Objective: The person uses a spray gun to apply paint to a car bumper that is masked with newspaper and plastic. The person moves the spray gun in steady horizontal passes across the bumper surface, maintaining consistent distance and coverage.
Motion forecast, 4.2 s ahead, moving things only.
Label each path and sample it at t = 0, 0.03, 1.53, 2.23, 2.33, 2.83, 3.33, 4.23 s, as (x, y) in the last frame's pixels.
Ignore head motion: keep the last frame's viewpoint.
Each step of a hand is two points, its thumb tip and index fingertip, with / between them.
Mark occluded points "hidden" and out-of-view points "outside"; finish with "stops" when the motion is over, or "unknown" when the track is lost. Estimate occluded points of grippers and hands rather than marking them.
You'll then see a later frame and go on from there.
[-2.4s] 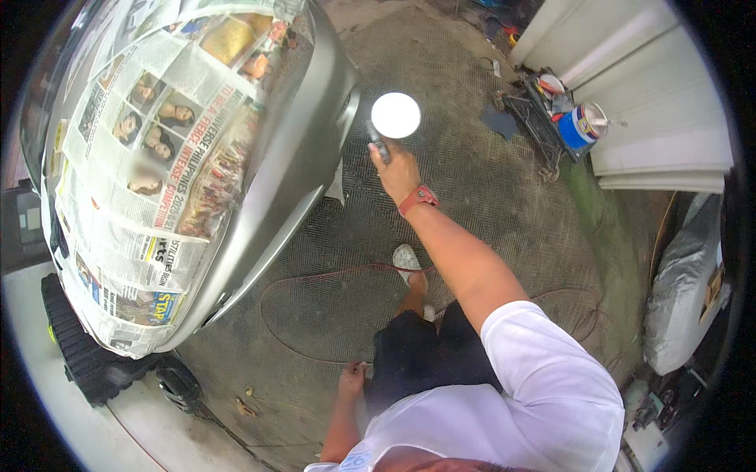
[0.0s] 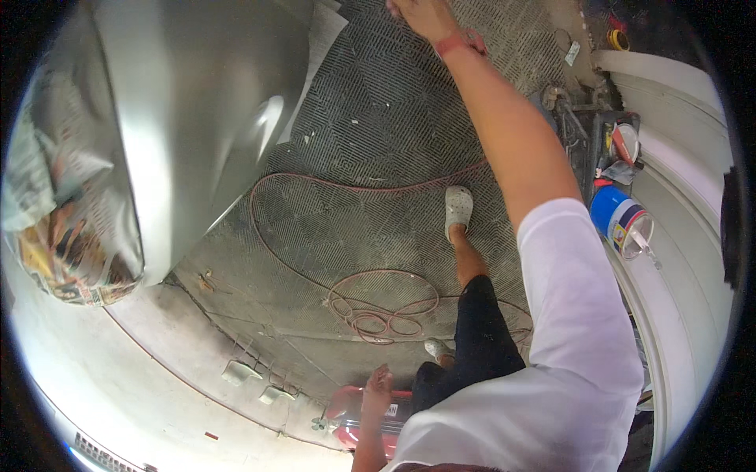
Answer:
spray gun with white-lidded cup: hidden hidden (300, 267) (209, 324) (195, 331) (175, 344) hidden (345, 406)
red air hose: (337, 293) (338, 289) (299, 386) (286, 406) (286, 405) (288, 406) (306, 403) (340, 430)
left hand: (389, 377)/(383, 366) (393, 377)/(387, 366) (402, 362)/(397, 352) (365, 361)/(363, 352) (367, 363)/(364, 354) (379, 359)/(379, 352) (377, 355)/(373, 346) (362, 400)/(367, 381)
right hand: outside/(386, 4) outside (301, 306)/(299, 273) (220, 345)/(216, 320) (204, 350)/(205, 328) (181, 351)/(201, 319) (145, 378)/(296, 185) (364, 420)/(352, 395)

